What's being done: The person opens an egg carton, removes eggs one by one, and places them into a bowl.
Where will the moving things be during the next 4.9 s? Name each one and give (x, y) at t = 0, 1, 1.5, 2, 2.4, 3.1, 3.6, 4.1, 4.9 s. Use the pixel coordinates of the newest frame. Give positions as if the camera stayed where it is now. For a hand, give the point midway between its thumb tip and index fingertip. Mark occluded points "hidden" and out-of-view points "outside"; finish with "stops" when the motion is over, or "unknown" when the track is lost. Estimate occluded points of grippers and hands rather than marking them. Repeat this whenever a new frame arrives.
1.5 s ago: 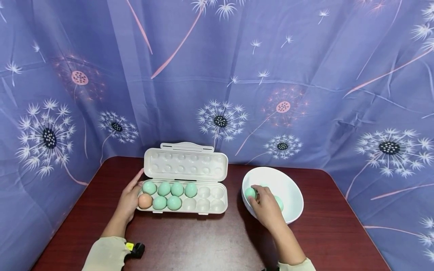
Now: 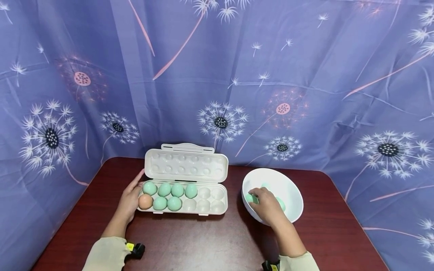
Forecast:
right hand: (251, 198) (251, 190) (242, 185) (228, 186) (219, 187) (205, 186) (197, 187) (191, 189) (194, 191)

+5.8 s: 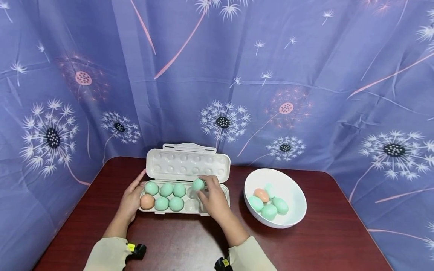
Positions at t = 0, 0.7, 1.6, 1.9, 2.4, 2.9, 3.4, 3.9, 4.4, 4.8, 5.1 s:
green egg: (198, 185) (216, 177) (252, 172) (257, 176) (256, 182) (253, 186) (251, 188) (251, 189) (251, 190) (251, 190) (254, 194)
right hand: (200, 184) (217, 176) (254, 170) (259, 173) (259, 180) (255, 184) (254, 186) (255, 189) (255, 190) (255, 189) (256, 184)

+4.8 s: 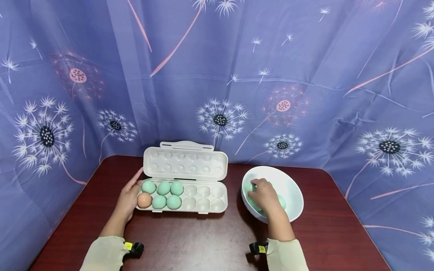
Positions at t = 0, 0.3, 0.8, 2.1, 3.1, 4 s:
right hand: (252, 187) (254, 182) (255, 169) (200, 183) (169, 203) (172, 202)

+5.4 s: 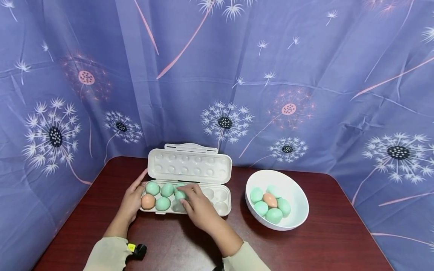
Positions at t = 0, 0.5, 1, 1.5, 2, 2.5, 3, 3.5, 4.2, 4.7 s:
green egg: (180, 196) (189, 187) (206, 179) (227, 175) (246, 174) (261, 175) (256, 185) (252, 190) (252, 194) (253, 194)
right hand: (180, 194) (190, 184) (206, 177) (229, 173) (250, 170) (263, 171) (258, 180) (254, 186) (253, 191) (255, 193)

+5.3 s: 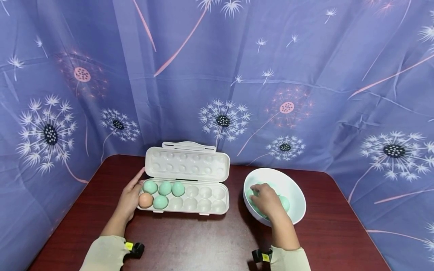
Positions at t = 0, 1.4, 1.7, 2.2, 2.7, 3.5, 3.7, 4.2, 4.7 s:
right hand: (253, 193) (230, 175) (219, 177) (200, 180) (184, 185) (178, 188) stops

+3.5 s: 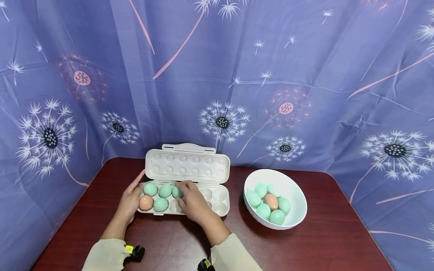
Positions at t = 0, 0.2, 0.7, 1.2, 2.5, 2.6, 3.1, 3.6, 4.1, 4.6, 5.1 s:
green egg: (177, 191) (178, 191) (178, 192) (178, 192) (183, 184) (185, 183) (197, 178) (215, 179) (238, 173) (253, 174) (254, 185)
right hand: (178, 190) (179, 191) (181, 192) (180, 191) (185, 183) (186, 182) (198, 177) (216, 177) (239, 170) (255, 171) (256, 184)

